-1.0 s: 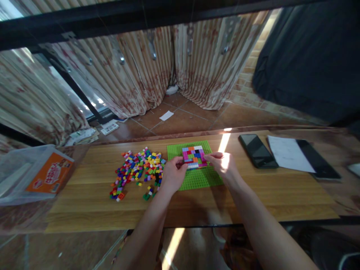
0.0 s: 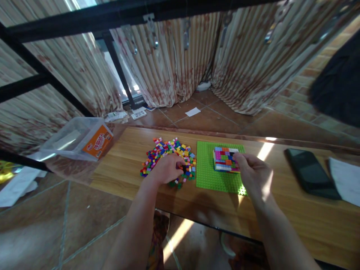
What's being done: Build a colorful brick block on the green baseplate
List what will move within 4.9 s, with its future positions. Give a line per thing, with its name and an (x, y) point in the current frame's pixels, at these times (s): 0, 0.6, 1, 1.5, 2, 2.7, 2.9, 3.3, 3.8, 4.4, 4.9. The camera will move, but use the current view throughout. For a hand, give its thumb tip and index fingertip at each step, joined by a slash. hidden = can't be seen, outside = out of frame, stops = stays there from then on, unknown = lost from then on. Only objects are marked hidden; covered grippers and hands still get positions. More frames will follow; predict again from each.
small green brick: hidden (189, 157) (215, 159) (227, 156) (222, 156) hidden hidden hidden hidden hidden hidden
left hand: (181, 171)/(186, 168) (187, 161)/(191, 161) (214, 161)/(216, 159) (217, 161)/(220, 161) (214, 162)/(220, 158) (218, 168)/(223, 160) (217, 168)/(223, 161) (216, 168)/(220, 159) (178, 145)/(180, 141) (177, 150)/(179, 148) (178, 150)/(180, 148)
right hand: (236, 155)/(234, 155) (249, 151)/(244, 156) (224, 164)/(221, 158) (234, 163)/(228, 160) (228, 160)/(224, 158) (228, 156)/(229, 153) (228, 155)/(228, 152) (230, 154)/(231, 152) (210, 164)/(205, 162) (188, 168)/(184, 166) (190, 169)/(185, 167)

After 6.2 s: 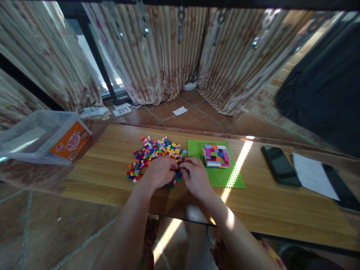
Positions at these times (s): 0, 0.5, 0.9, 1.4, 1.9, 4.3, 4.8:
small dark brick: (178, 166) (186, 161) (197, 162) (209, 161) (212, 158) hidden hidden
left hand: (172, 172)/(177, 173) (183, 162)/(187, 165) (199, 160)/(195, 169) (208, 159)/(205, 170) (209, 162)/(212, 158) unknown
right hand: (183, 168)/(178, 169) (188, 165)/(183, 159) (197, 166)/(195, 159) (216, 162)/(213, 161) (215, 157)/(214, 157) (188, 170)/(183, 170) (181, 171)/(178, 173)

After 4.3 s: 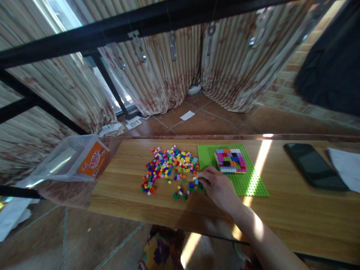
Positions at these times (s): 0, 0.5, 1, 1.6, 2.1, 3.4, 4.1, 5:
right hand: (201, 179)/(195, 179) (193, 181)/(191, 183) (203, 169)/(198, 170) (244, 159)/(238, 159) (202, 176)/(198, 178) (233, 164)/(231, 161) (241, 163)/(237, 162) (239, 161)/(234, 161)

